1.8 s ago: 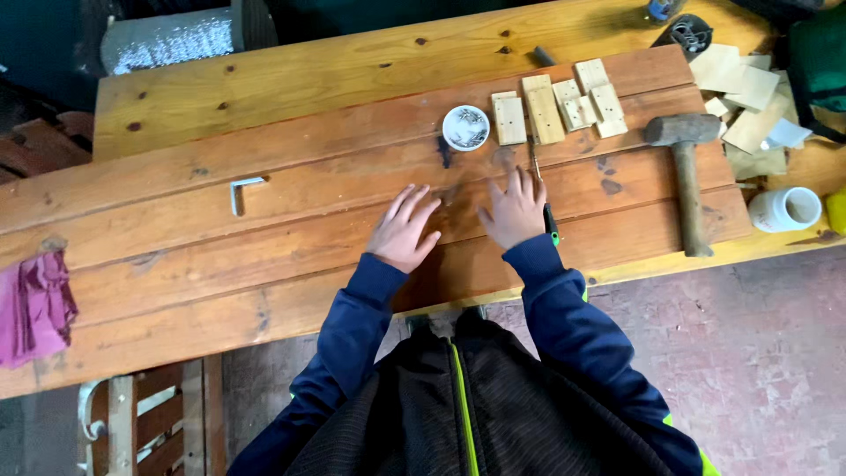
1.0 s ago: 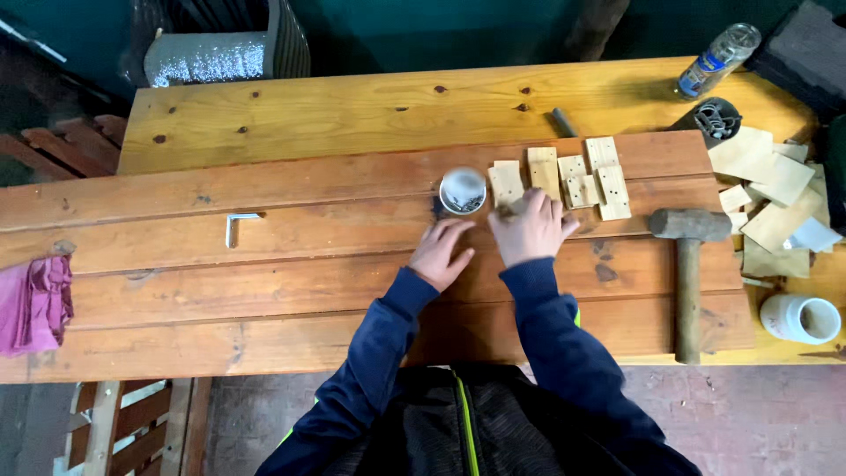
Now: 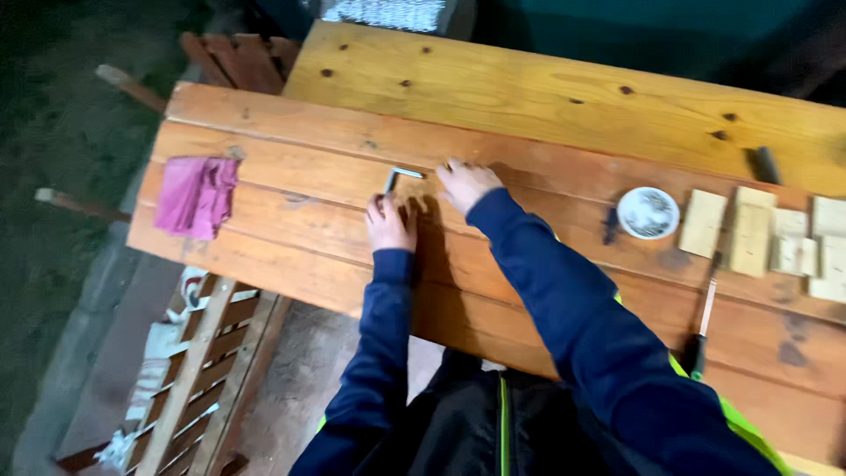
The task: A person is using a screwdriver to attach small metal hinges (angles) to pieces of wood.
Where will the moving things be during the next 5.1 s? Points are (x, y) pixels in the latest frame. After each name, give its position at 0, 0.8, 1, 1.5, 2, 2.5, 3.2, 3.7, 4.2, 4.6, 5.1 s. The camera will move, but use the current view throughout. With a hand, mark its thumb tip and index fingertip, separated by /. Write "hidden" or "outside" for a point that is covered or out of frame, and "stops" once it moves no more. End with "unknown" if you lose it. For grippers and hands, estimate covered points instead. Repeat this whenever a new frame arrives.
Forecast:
small drilled wood block: (545, 276) (544, 271) (544, 270) (544, 270) (544, 270) (551, 262) (551, 254) stops
metal angle bracket: (397, 176) (421, 181) (503, 242) (550, 279) (547, 273) (547, 271) (547, 260) (544, 257) (537, 258) stops
left hand: (412, 210)/(391, 194) (407, 198)/(400, 192) (494, 258)/(492, 242) (536, 280)/(537, 273) (532, 274)/(534, 260) (532, 266)/(536, 254) (529, 270)/(513, 268) (537, 273)/(543, 268) stops
right hand: (441, 194)/(440, 170) (442, 187)/(441, 182) (516, 242)/(515, 240) (560, 288)/(562, 275) (552, 277)/(557, 270) (553, 278)/(559, 271) (555, 271)/(561, 263) (557, 265)/(566, 260) (639, 209)/(638, 208) (638, 211)/(641, 213) (566, 264)/(565, 261)

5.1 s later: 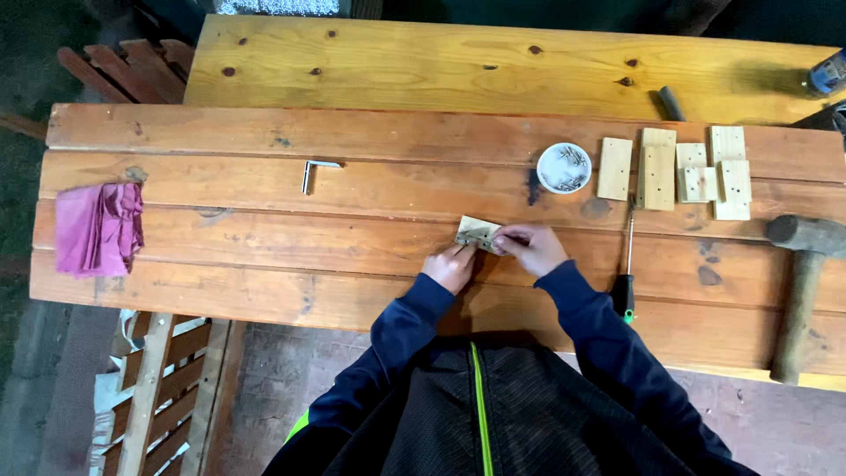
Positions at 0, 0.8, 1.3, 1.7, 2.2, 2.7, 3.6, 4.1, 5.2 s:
green and black screwdriver: (629, 264) (629, 264) (629, 264) (626, 268) (648, 278) (507, 239) (496, 237) (498, 229) (530, 252)
small metal screw: (493, 241) (481, 240) stops
right hand: (496, 240)/(495, 237) (484, 245)/(485, 241) (487, 245)/(488, 242) (589, 297)/(636, 287) (668, 275)/(675, 262) (526, 241)/(539, 224) (496, 236)/(501, 198) (499, 233)/(521, 206) (540, 250)/(559, 252)

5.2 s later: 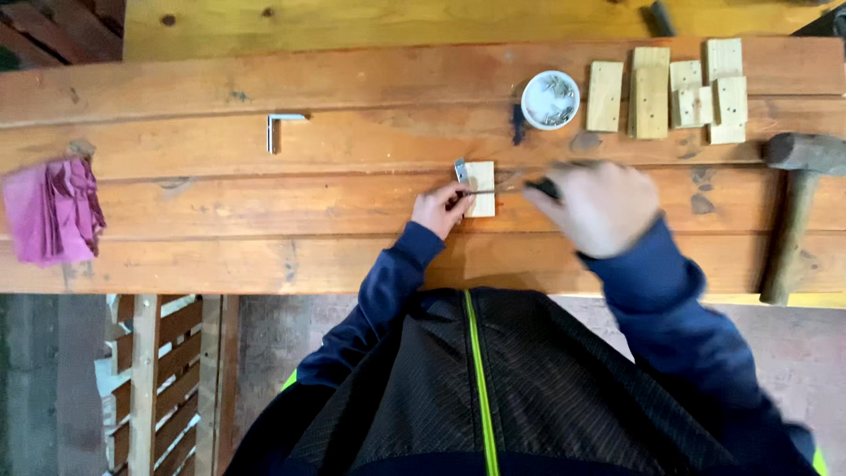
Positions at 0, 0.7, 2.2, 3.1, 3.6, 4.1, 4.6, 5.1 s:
small drilled wood block: (481, 189) (486, 189) (479, 192) (478, 197) (477, 204) (477, 206) (477, 207) (479, 195)
green and black screwdriver: (526, 188) (637, 195) (637, 195) (637, 195) (637, 195) (637, 195) (637, 195) (569, 209)
small metal screw: hidden hidden (493, 170) (490, 172) (470, 177) (464, 179) stops
left hand: (469, 199)/(469, 192) (467, 202)/(451, 185) (472, 204)/(468, 191) (465, 186)/(463, 146) (469, 189)/(466, 164) (467, 189)/(463, 165) (465, 185)/(462, 177) (462, 187)/(456, 181)
right hand: (534, 190)/(555, 190) (564, 130)/(564, 127) (496, 176)/(495, 172) (493, 173)/(488, 170) (472, 180)/(470, 174) (466, 182)/(469, 178) (465, 183)/(468, 178) (558, 252)/(583, 228)

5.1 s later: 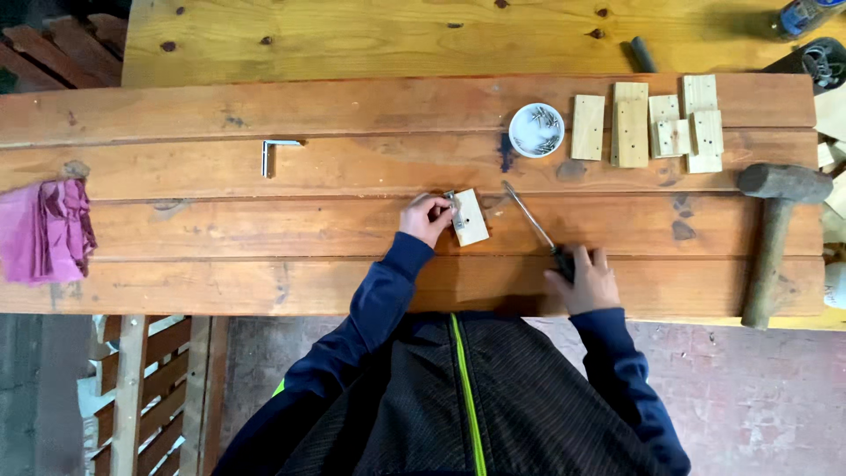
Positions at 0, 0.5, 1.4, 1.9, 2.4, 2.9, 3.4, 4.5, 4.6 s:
green and black screwdriver: (549, 242) (522, 211) (481, 201) (475, 190) (466, 197) (465, 204) (466, 204) (520, 205) (557, 219)
right hand: (547, 275)/(570, 252) (518, 206)/(538, 194) (477, 198)/(496, 173) (475, 193)/(512, 176) (458, 202)/(483, 184) (460, 197)/(492, 171) (452, 219)/(463, 183) (543, 198)/(549, 198) (571, 230)/(581, 220)

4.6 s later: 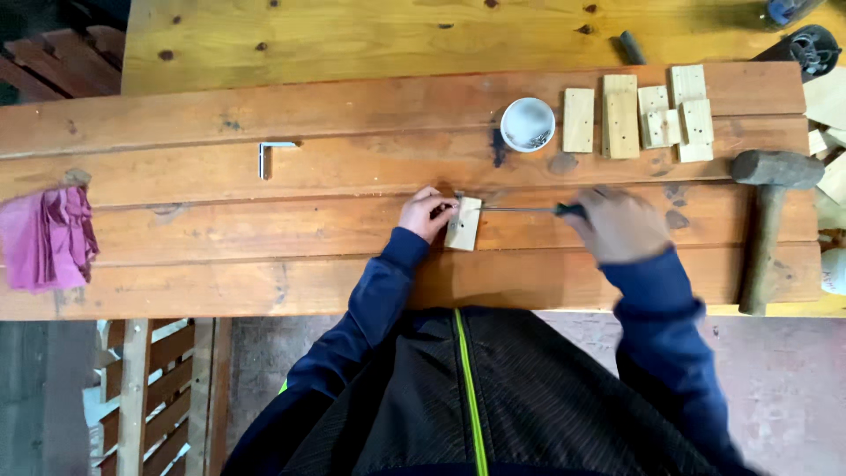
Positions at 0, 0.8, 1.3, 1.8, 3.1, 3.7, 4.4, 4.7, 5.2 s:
small drilled wood block: (464, 225) (490, 240) (490, 239) (490, 239) (446, 204) (448, 202) (435, 201) stops
small drilled wood block: (578, 120) (596, 109) (497, 175) (465, 197) (476, 204) (474, 208) (456, 205) stops
metal angle bracket: (455, 212) (498, 227) (497, 225) (497, 225) (469, 194) (464, 196) (454, 195) stops
green and black screwdriver: (553, 209) (616, 215) stops
left hand: (456, 209)/(456, 201) (471, 218)/(480, 213) (448, 203)/(433, 176) (436, 209)/(429, 188) (466, 220)/(446, 171) (457, 218)/(451, 174) (448, 219)/(434, 192) (445, 219)/(434, 197) (468, 255)/(458, 244)
right hand: (566, 220)/(576, 210) (567, 142)/(590, 133) (503, 199)/(518, 166) (487, 201)/(481, 186) (485, 197)/(478, 183) (481, 203)/(480, 192) (472, 199)/(475, 193) stops

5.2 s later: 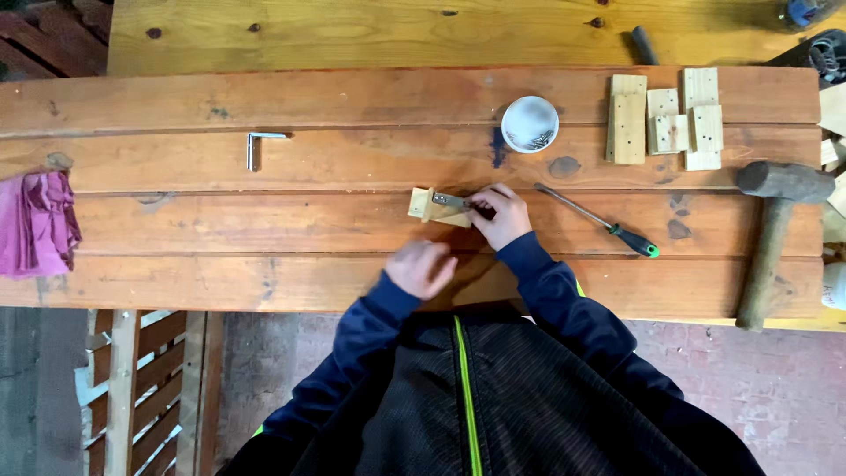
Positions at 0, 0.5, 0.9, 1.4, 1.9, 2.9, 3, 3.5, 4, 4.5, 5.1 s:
green and black screwdriver: (603, 223) (603, 223) (603, 223) (603, 223) (603, 223) (603, 223) (603, 223) (603, 223) (604, 217) (545, 218) (520, 201)
left hand: (460, 262)/(449, 250) (472, 229)/(458, 204) (471, 232)/(462, 200) (473, 231)/(461, 201) (466, 222)/(460, 205) (455, 222)/(458, 197) (454, 222)/(458, 198) (463, 208)/(459, 198) (464, 205)/(461, 203) (464, 205)/(461, 203) (467, 201)/(460, 215)
right hand: (469, 209)/(474, 200) (468, 208)/(474, 199) (530, 140)/(532, 135) (523, 129)/(520, 134) (483, 196)/(477, 189) (468, 202)/(472, 198) (467, 199)/(476, 194) (467, 198)/(471, 194) (615, 241)/(632, 223) (525, 196)/(545, 184) (515, 196)/(535, 184)

